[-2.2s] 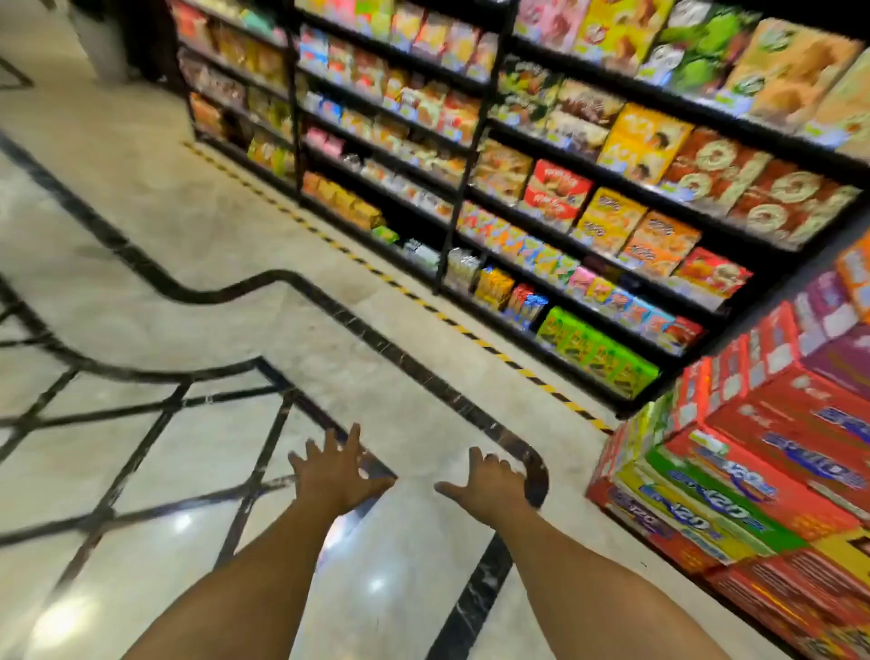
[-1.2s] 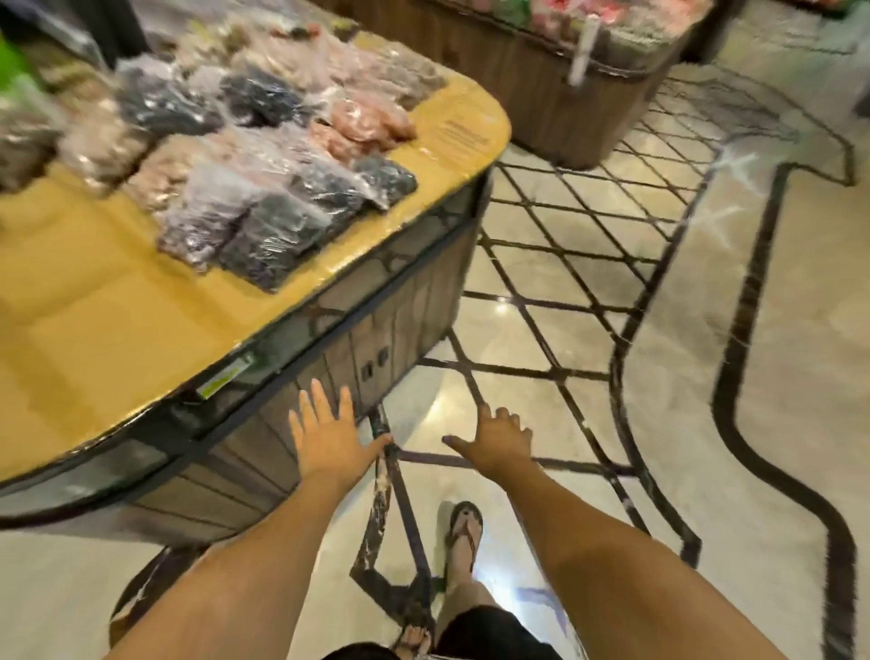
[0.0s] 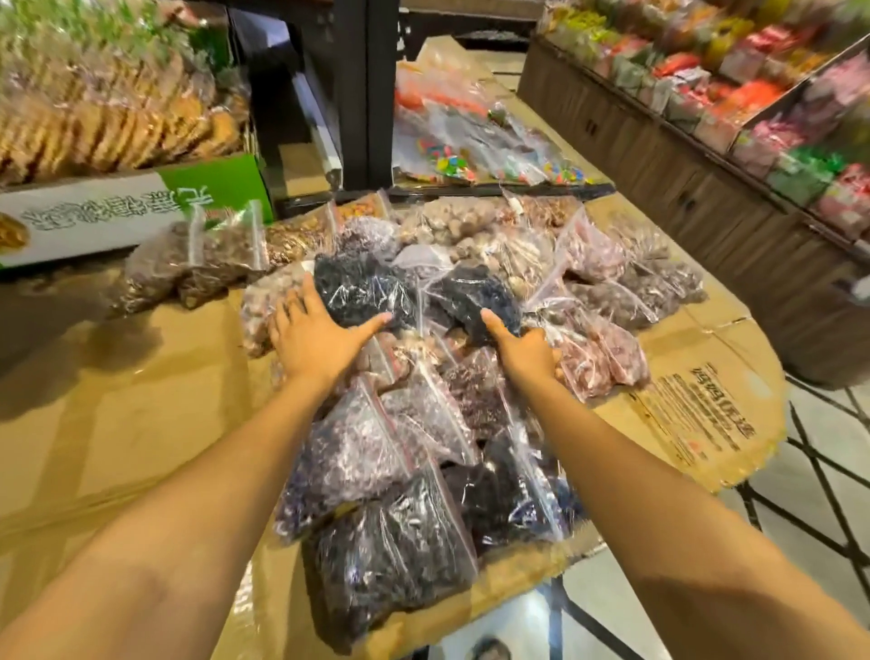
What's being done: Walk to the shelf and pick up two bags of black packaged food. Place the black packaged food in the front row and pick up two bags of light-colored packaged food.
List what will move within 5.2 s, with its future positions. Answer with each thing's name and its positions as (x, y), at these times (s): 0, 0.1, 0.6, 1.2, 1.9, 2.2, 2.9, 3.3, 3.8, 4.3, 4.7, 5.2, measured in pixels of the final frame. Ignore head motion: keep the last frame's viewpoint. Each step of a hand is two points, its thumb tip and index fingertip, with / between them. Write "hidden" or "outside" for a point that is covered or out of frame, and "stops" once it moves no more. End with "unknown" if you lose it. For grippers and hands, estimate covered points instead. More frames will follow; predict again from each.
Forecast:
bag of black dried fruit: (364, 288) (367, 284) (374, 288) (343, 316) (310, 520) (295, 518) (261, 522) (318, 566) stops
bag of black dried fruit: (473, 299) (470, 297) (469, 299) (483, 319) (508, 406) (613, 420) (633, 436) stops
bag of round beige snacks: (449, 218) (449, 218) (449, 218) (449, 218) (449, 218) (449, 218) (449, 218) (449, 218) (449, 218) (478, 207) (450, 183) (353, 293)
bag of round beige snacks: (506, 256) (506, 256) (506, 256) (506, 256) (506, 256) (506, 256) (506, 256) (506, 256) (506, 256) (505, 263) (511, 254) (588, 273)
left hand: (388, 312)/(299, 273) (390, 293)/(305, 264) (387, 283)/(309, 270) (337, 308)/(281, 315) (300, 590)/(253, 543) (345, 522)/(315, 512) (323, 549)/(265, 529) (414, 459)/(321, 419) (468, 262)/(413, 218) (492, 215)/(461, 191) (461, 160)/(451, 189) (366, 247)/(389, 262)
right hand: (483, 307)/(516, 342) (490, 294)/(501, 346) (479, 284)/(497, 321) (508, 321)/(528, 332) (540, 424)/(551, 409) (657, 424)/(640, 407) (635, 445)/(647, 406) (607, 383)/(636, 368) (533, 260)/(546, 307) (513, 257)/(528, 280) (524, 246)/(523, 272) (638, 269)/(585, 278)

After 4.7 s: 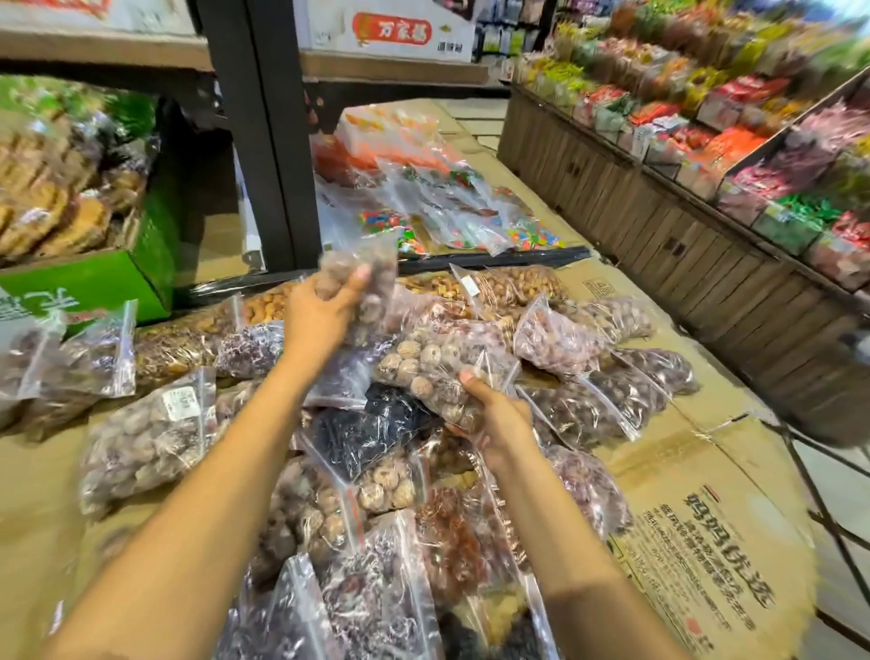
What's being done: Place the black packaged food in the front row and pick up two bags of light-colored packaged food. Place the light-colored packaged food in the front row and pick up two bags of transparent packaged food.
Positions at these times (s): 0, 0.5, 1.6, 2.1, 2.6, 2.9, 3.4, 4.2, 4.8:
bag of round beige snacks: (362, 286) (162, 510) (72, 580) (40, 598) (7, 618) stops
bag of round beige snacks: (442, 373) (519, 434) (296, 569) outside (24, 481) outside stops
clear bag of frosted purple fruit: (253, 350) (253, 350) (253, 350) (253, 350) (253, 350) (253, 350) (264, 349) (139, 329) outside
clear bag of frosted purple fruit: (343, 378) (343, 378) (343, 378) (343, 378) (343, 378) (343, 378) (333, 371) (289, 396) outside
left hand: (365, 265)/(359, 296) (110, 482)/(192, 470) (50, 632)/(62, 550) outside (7, 482)/outside outside (240, 377)/(204, 310) (43, 324)/(73, 329) outside
right hand: (452, 372)/(464, 388) (588, 451)/(531, 418) (327, 556)/(336, 539) (34, 548)/(98, 529) (107, 561)/(229, 473) (143, 543)/(235, 467) (324, 426)/(338, 391) (313, 318)/(318, 346) (180, 622)/outside

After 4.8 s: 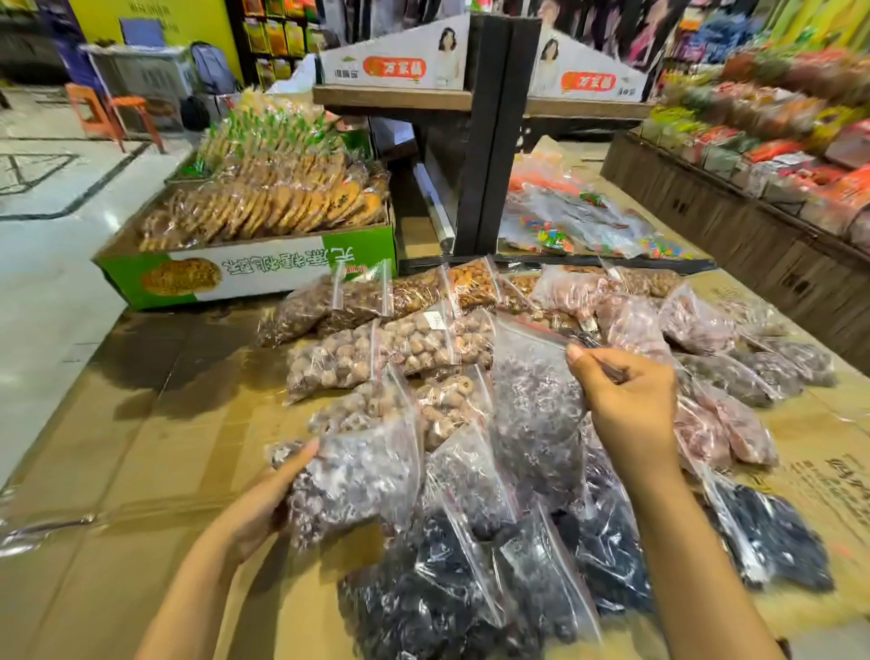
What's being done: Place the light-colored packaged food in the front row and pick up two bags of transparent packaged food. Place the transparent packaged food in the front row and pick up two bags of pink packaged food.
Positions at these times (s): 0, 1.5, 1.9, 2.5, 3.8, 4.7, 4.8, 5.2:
clear bag of frosted purple fruit: (353, 476) (303, 520) (378, 487) stops
clear bag of frosted purple fruit: (537, 408) (384, 524) (289, 535) (252, 533) stops
labelled bag of pink snacks: (636, 329) (636, 329) (636, 329) (636, 329) (636, 329) (640, 320) (620, 327) (613, 330)
left hand: (334, 440)/(337, 451) (318, 535)/(341, 516) (240, 485)/(232, 499) (372, 447)/(320, 429) (798, 362)/(721, 355) (692, 317)/(661, 345) (668, 319)/(638, 362) (655, 320)/(623, 361)
right hand: (571, 348)/(583, 393) (444, 475)/(438, 488) (481, 515)/(513, 460) (613, 472)/(639, 431) (853, 357)/(840, 341) (732, 325)/(682, 312) (723, 327)/(689, 319) (721, 334)/(696, 301)

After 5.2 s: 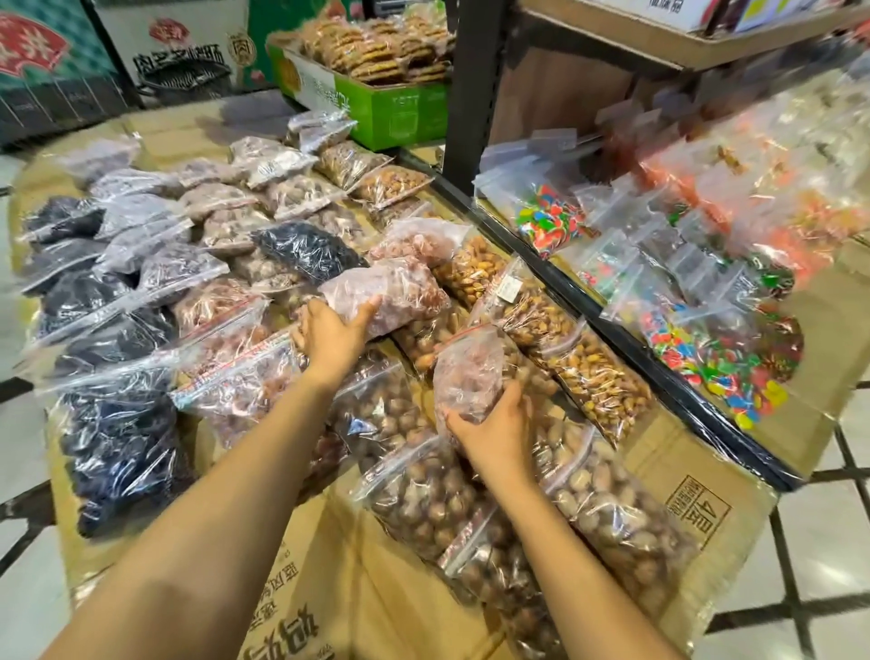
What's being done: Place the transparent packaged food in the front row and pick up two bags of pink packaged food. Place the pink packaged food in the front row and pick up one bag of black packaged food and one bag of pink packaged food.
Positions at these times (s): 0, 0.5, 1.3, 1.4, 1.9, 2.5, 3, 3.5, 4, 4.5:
labelled bag of pink snacks: (385, 295) (360, 312) (300, 461) (296, 468) (294, 467) (289, 477) (272, 460) stops
bag of pink snacks: (469, 377) (476, 382) (474, 382) (474, 383) (474, 379) (476, 376) (313, 562) (338, 564) (360, 544) (353, 543)
bag of round brown nuts: (421, 497) (421, 497) (421, 497) (421, 497) (421, 497) (421, 497) (415, 497) (408, 498) (440, 498) (443, 480)
left hand: (379, 297)/(323, 302) (347, 315)/(296, 296) (253, 450)/(245, 446) (234, 456)/(229, 456) (295, 420)/(275, 428) (288, 490)/(267, 517) (155, 526)/(241, 510) (307, 563)/(262, 517) (358, 547)/(296, 512) (403, 366)/(310, 335)
right hand: (447, 409)/(509, 375) (463, 418)/(508, 379) (459, 417)/(500, 384) (458, 417)/(502, 384) (457, 419)/(499, 385) (457, 408)/(499, 382) (317, 629)/(329, 528) (375, 498)/(417, 437) (438, 449)/(460, 441) (432, 256)/(453, 284)

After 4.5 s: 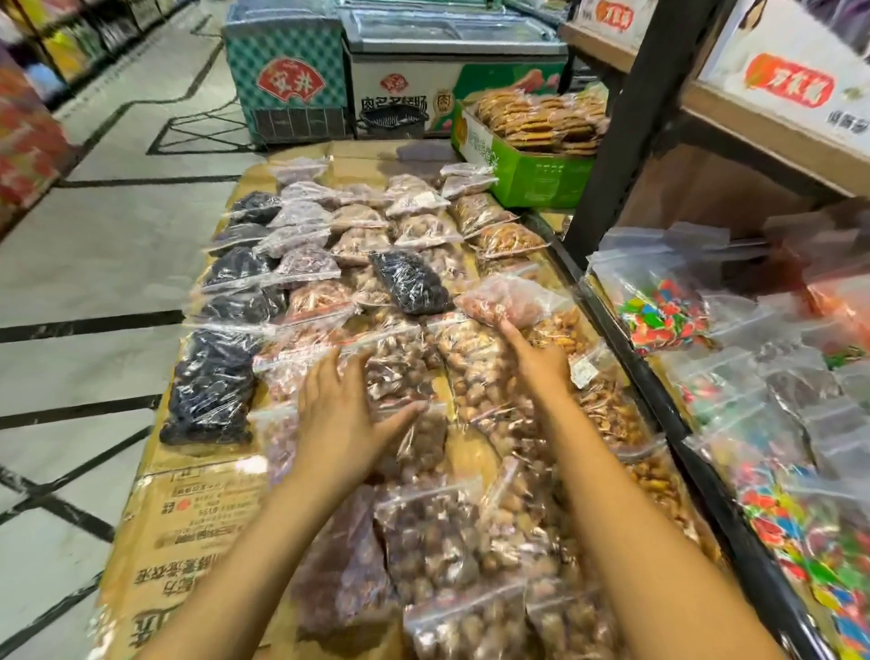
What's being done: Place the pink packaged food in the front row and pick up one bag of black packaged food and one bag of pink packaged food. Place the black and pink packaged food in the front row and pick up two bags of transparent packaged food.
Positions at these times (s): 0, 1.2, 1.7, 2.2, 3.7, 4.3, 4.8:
bag of black dried fruit: (411, 280) (375, 305) (131, 510) outside (196, 434) (187, 457) (182, 464)
bag of pink snacks: (508, 301) (512, 345) (392, 556) (370, 618) (362, 646) stops
left hand: (423, 407)/(363, 350) (376, 309)/(349, 300) (119, 590)/(97, 529) outside (69, 373)/(92, 369) (89, 407)/(92, 397) (217, 313)/(249, 282)
right hand: (500, 316)/(519, 349) (531, 348)/(531, 344) (382, 647)/(409, 542) outside (141, 434)/(243, 432) (125, 501)/(213, 453) (230, 364)/(303, 357)

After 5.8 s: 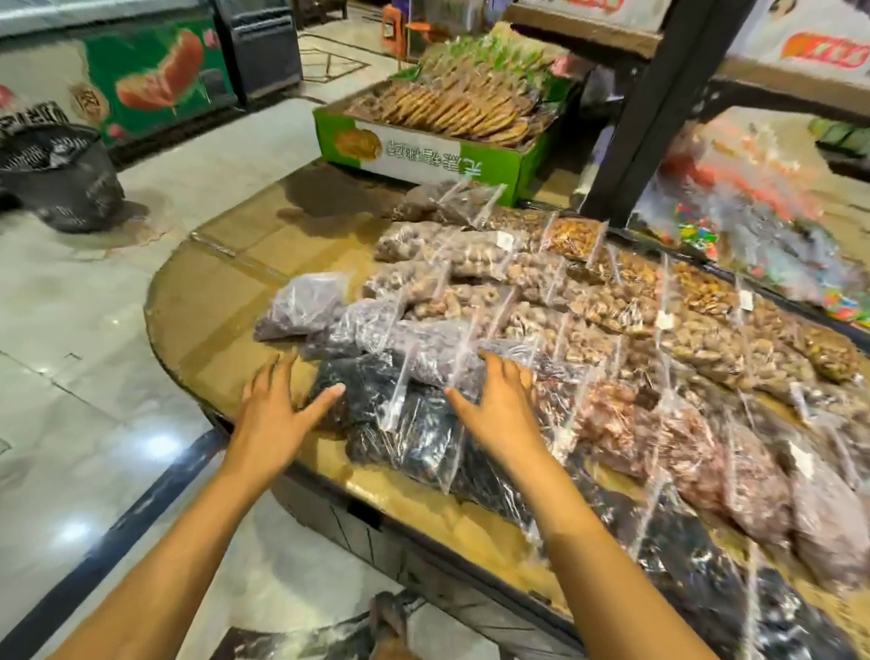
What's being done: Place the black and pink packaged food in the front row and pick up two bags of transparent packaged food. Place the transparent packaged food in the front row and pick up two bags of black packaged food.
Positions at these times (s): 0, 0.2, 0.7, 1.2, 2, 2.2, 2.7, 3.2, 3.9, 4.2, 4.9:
bag of black dried fruit: (359, 388) (359, 388) (359, 388) (359, 388) (359, 388) (359, 388) (359, 388) (324, 401) (329, 407) (329, 407) (352, 402)
clear bag of frosted purple fruit: (303, 305) (303, 305) (316, 306) (326, 293) (336, 296) (330, 306) (331, 302) (319, 301) (325, 303) (318, 301) (310, 302)
left hand: (339, 385)/(293, 350) (336, 336)/(290, 298) (306, 343)/(317, 277) (320, 322)/(339, 274) (338, 280)/(348, 266) (336, 299)/(349, 275) (344, 289)/(356, 278) (344, 280)/(363, 291) (301, 335)/(338, 284) (295, 323)/(331, 286) (320, 454)/(364, 386)
right hand: (446, 386)/(483, 353) (416, 344)/(451, 321) (368, 288)/(385, 315) (400, 303)/(403, 306) (387, 301)/(411, 309) (386, 305)/(413, 309) (377, 347)/(413, 355) (355, 373)/(393, 383) (377, 331)/(374, 335) (378, 326)/(399, 336) (430, 455)/(433, 468)

